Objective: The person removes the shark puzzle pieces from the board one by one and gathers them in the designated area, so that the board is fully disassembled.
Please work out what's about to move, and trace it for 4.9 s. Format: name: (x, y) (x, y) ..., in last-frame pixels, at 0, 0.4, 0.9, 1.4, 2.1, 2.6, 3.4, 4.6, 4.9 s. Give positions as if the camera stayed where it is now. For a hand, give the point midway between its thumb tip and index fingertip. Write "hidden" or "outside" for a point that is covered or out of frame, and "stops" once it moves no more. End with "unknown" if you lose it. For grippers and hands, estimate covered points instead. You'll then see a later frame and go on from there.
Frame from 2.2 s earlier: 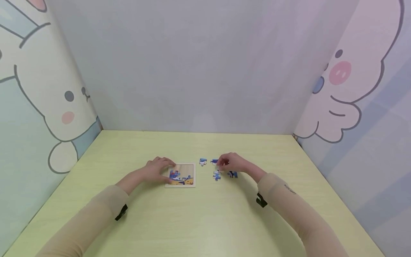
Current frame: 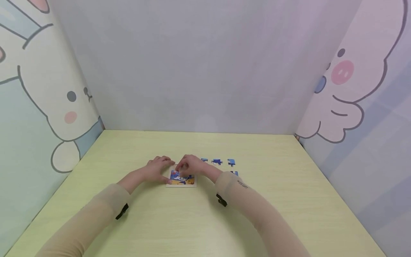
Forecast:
purple and pink puzzle piece: (175, 175) (175, 174) (176, 173) (177, 172) (192, 168) (202, 170) (205, 174) stops
left hand: (172, 174) (172, 174) (172, 174) (172, 174) (172, 174) (172, 173) (172, 173) (174, 181) (174, 182)
right hand: (176, 174) (176, 175) (176, 173) (177, 172) (193, 168) (204, 169) (206, 172) (191, 177) (190, 178)

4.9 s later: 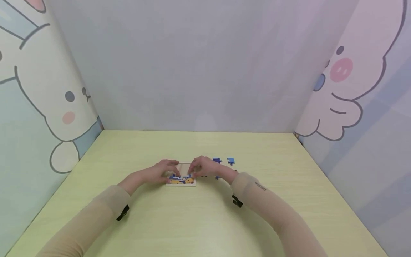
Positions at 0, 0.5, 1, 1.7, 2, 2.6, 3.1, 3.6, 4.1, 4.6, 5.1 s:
orange and blue corner puzzle piece: (189, 181) (189, 181) (190, 180) (190, 180) (189, 179) (203, 175) (219, 178) (233, 183) stops
right hand: (189, 177) (189, 180) (189, 180) (190, 179) (189, 177) (202, 172) (220, 175) (233, 181) (236, 182) (233, 178) (215, 171)

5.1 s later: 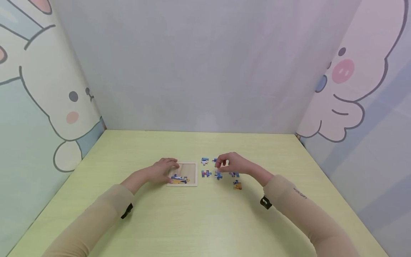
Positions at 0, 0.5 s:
right hand: (217, 171) (193, 170)

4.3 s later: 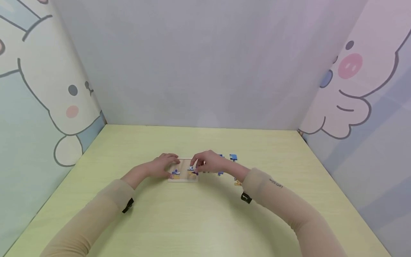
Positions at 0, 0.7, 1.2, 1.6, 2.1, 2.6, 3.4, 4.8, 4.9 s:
blue, white and yellow edge puzzle piece: (192, 171) (214, 172) (220, 180) stops
right hand: (192, 171) (216, 174) (222, 180) (222, 182) (215, 175) (196, 171) (178, 176) (176, 172) (177, 172)

